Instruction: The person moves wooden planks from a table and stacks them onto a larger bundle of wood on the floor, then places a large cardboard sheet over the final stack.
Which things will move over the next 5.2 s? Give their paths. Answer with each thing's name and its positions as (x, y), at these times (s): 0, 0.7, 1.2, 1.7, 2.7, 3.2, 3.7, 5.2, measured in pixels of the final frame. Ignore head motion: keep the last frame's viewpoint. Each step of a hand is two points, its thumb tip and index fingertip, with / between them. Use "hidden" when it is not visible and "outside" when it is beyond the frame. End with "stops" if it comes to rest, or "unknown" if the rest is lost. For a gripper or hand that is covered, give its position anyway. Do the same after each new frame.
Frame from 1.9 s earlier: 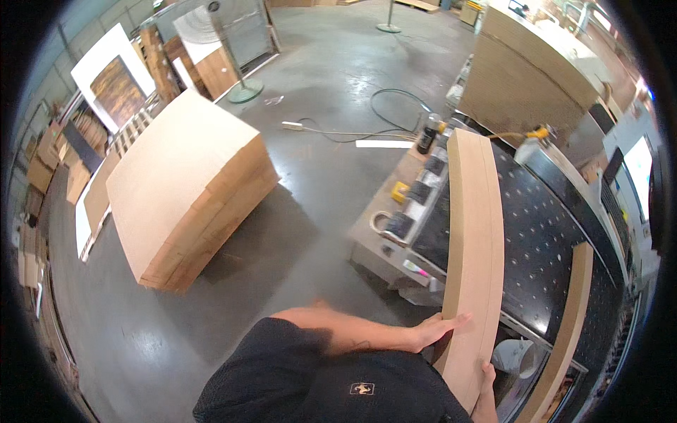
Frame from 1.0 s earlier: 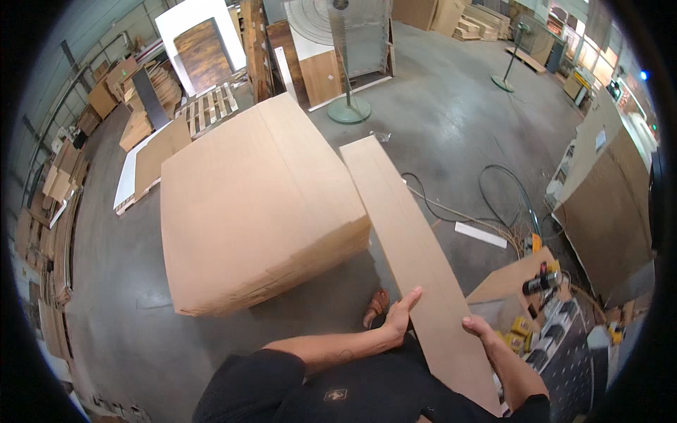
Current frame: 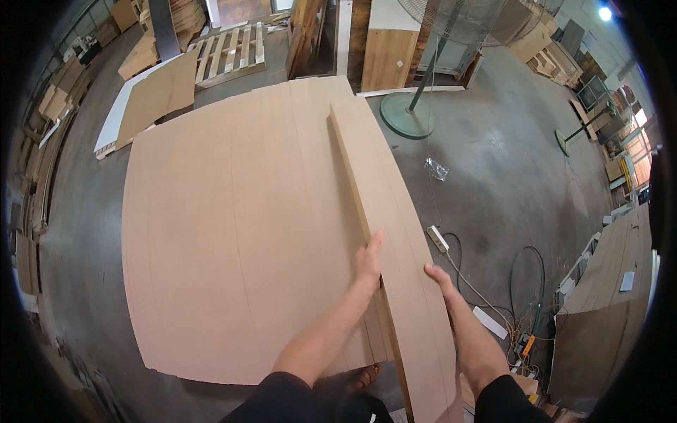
wide bundle of light wooden planks: (400, 243) (378, 193) (377, 198) (392, 224) (389, 244) (394, 251) (400, 246) (394, 246)
left hand: (380, 233)/(378, 241) (355, 163)/(342, 178) (386, 295)/(364, 289) (385, 304)/(369, 303) (327, 324)/(315, 323) (304, 365)/(292, 362) (388, 338)/(378, 340) (400, 380)/(382, 367)
right hand: (427, 267)/(411, 271) (399, 192)/(396, 203) (412, 281)/(406, 282) (402, 301)/(400, 294) (435, 326)/(419, 329) (424, 325)/(415, 323) (399, 347)/(406, 325) (418, 367)/(426, 354)

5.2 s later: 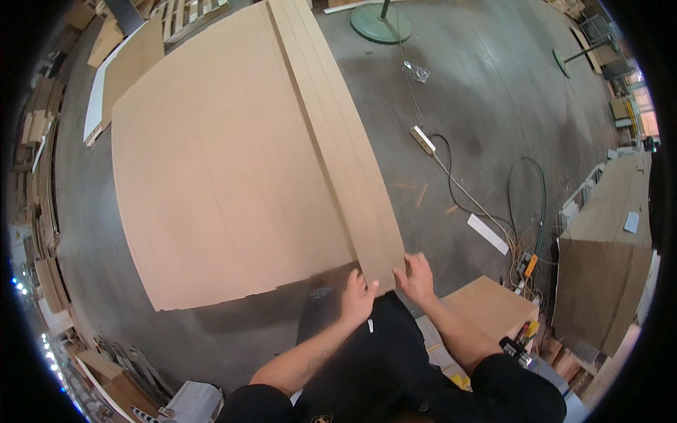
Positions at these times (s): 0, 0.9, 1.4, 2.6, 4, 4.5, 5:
thin layer of light wooden planks: (341, 132) (307, 174) (304, 169) (298, 147) (299, 137) stops
thin layer of light wooden planks: hidden hidden hidden hidden (336, 167) (268, 189) (273, 180)
left hand: (377, 284)/(360, 270) (341, 283)/(339, 280) (341, 288)/(335, 287) (293, 197)/(284, 188) (361, 279)/(359, 276) (301, 288)/(301, 286) (304, 280)/(302, 281)
right hand: (399, 270)/(406, 255) (353, 291)/(357, 276) (355, 285)/(359, 281) (336, 270)/(342, 258) (377, 290)/(376, 280) (316, 301)/(318, 289) (313, 287)/(315, 279)

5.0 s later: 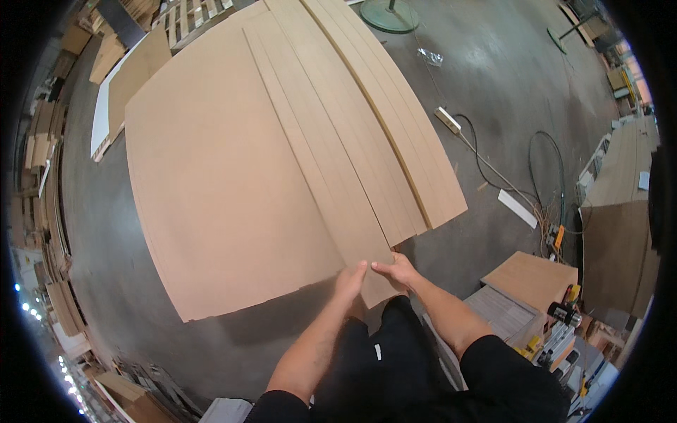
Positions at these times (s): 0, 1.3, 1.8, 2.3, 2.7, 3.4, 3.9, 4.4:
thin layer of light wooden planks: (319, 159) (306, 129) (309, 120) stops
thin layer of light wooden planks: hidden (383, 102) (383, 102) (382, 99) (394, 128) (360, 126) (265, 162) (279, 162)
left hand: (362, 263)/(356, 267) (306, 173)/(298, 173) (422, 228)/(406, 213) (434, 227)/(417, 220) (441, 264)/(428, 266) (393, 256)/(386, 257) (313, 279)/(311, 281) (335, 287)/(337, 285)
right hand: (374, 268)/(374, 261) (356, 254)/(365, 247) (454, 216)/(470, 201) (448, 208)/(456, 198) (459, 252)/(462, 246) (410, 257)/(409, 248) (329, 280)/(337, 273) (345, 287)/(350, 281)

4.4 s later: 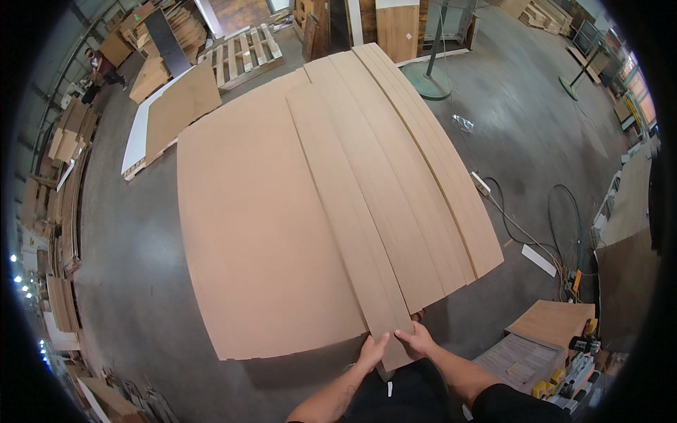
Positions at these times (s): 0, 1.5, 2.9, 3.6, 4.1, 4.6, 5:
thin layer of light wooden planks: (343, 217) (341, 191) (335, 195) stops
thin layer of light wooden planks: (438, 150) (438, 150) (431, 165) (437, 205) (428, 204) (334, 202) (298, 225)
left hand: (386, 334)/(385, 333) (353, 268)/(343, 266) (474, 276)/(465, 272) (459, 311)/(454, 315) (441, 307)/(438, 309) (350, 312)/(349, 316) (323, 319)/(325, 324)
right hand: (396, 333)/(399, 328) (386, 319)/(389, 318) (484, 263)/(492, 255) (477, 308)/(473, 310) (458, 312)/(456, 309) (370, 318)/(373, 313) (344, 324)/(356, 321)

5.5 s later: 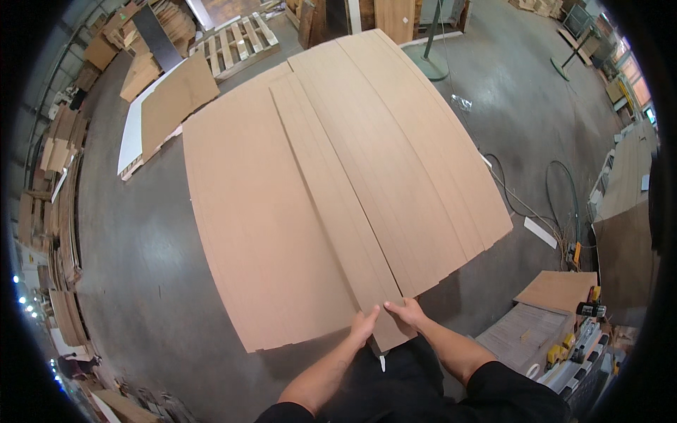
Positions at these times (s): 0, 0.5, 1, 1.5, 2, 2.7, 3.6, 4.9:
thin layer of light wooden planks: (326, 209) (333, 213) (332, 210) (327, 202) (320, 186) (328, 189) hidden hidden
left hand: (378, 306)/(373, 310) (383, 320)/(376, 328) (360, 287)/(352, 282) (351, 256)/(340, 254) (343, 235)/(335, 234) (374, 310)/(368, 302) (492, 403)/(489, 395) outside
right hand: (386, 304)/(390, 303) (397, 317)/(405, 315) (412, 331)/(413, 338) (396, 311)/(403, 314) (389, 296)/(395, 296) (429, 343)/(441, 336) (513, 411)/(514, 401) unknown

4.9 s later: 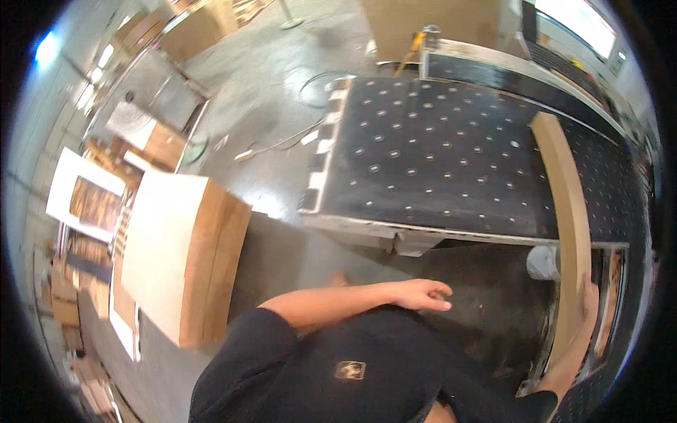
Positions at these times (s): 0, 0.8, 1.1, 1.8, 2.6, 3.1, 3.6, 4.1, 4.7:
narrow bundle of light wooden planks: (574, 259) (379, 232) (334, 215) (271, 214) (148, 254) (154, 276) (154, 280) (151, 273) (147, 266)
left hand: (448, 307)/(450, 295) (403, 276)/(407, 272) (380, 260)/(382, 257) (317, 236)/(327, 235) (163, 250)/(172, 245) (167, 278)/(174, 275) (166, 282)/(173, 281) (166, 281)/(173, 287) (163, 274)/(169, 278)
right hand: (588, 271)/(577, 284) (408, 282)/(421, 284) (376, 272)/(393, 269) (389, 344)/(399, 312) (283, 279)/(304, 264) (250, 282)/(268, 280) (234, 331)/(250, 330) (228, 305)/(237, 303) (194, 287)/(211, 288)

